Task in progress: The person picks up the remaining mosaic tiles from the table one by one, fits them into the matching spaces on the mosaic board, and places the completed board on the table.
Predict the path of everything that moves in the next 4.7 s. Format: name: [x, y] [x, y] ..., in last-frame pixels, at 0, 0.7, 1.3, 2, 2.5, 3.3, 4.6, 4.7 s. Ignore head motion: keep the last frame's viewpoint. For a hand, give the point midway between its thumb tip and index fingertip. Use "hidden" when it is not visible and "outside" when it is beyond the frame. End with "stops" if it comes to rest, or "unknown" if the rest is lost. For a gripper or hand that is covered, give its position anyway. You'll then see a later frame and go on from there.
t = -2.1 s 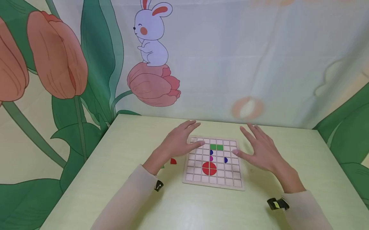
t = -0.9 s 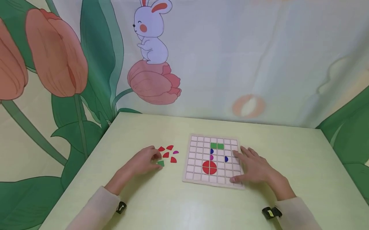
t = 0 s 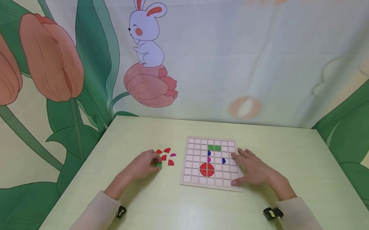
green square tile: [159, 165] [159, 166] [160, 166] [184, 157] [210, 146] [224, 147] stops
left hand: [163, 163] [164, 164] [164, 163] [184, 151] [208, 142] [222, 142] [216, 140] [212, 139]
right hand: [227, 163] [227, 153] [228, 158] [227, 160] [226, 161] unknown

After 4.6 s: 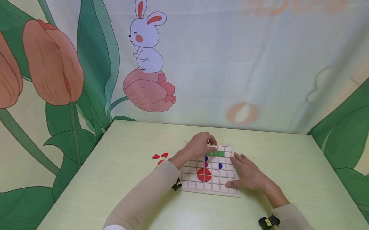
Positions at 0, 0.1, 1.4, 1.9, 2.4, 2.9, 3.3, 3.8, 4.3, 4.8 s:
magenta semicircle tile: hidden hidden [171, 160] [172, 160] [174, 158] [189, 150] [203, 147] [217, 150] [221, 158] [220, 160]
left hand: [214, 145] [209, 143] [172, 157] [172, 157] [175, 156] [190, 148] [203, 144] [215, 145] [219, 151] [218, 153]

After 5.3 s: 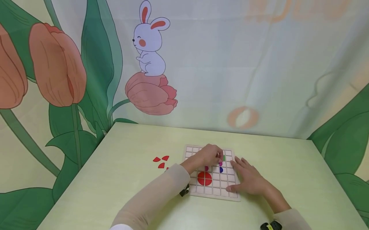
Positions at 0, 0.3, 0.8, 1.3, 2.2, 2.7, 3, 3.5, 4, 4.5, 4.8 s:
left hand: [219, 157] [219, 158] [219, 159] [218, 158] [218, 158] [218, 158] [218, 158] [212, 154] [188, 147] [170, 151] [169, 154]

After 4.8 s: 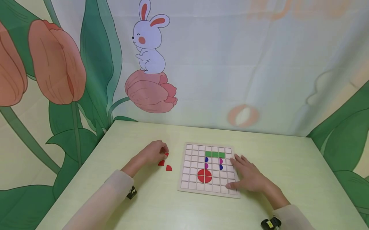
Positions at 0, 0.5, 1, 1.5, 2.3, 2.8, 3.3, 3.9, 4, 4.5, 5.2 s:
red quarter-circle tile: [166, 155] [166, 155] [186, 156] [206, 163] [216, 172] stops
left hand: [169, 152] [169, 150] [187, 150] [205, 156] [215, 165] [215, 168] [214, 165] [188, 154] [182, 153] [161, 151] [160, 154]

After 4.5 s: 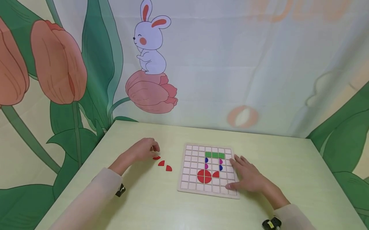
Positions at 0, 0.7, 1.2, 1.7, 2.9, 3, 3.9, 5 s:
red quarter-circle tile: [157, 158] [156, 156] [160, 153] [184, 155] [222, 171] [223, 171] [223, 176] [223, 175]
left hand: [161, 151] [160, 154] [164, 148] [184, 150] [218, 164] [219, 164] [219, 169] [185, 156]

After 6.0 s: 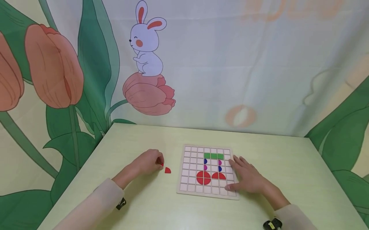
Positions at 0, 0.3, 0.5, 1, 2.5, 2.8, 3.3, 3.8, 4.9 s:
red quarter-circle tile: [161, 164] [161, 165] [161, 165] [175, 161] [216, 182] stops
left hand: [164, 162] [164, 162] [164, 162] [176, 155] [212, 174] [212, 174] [212, 174] [214, 177] [172, 164]

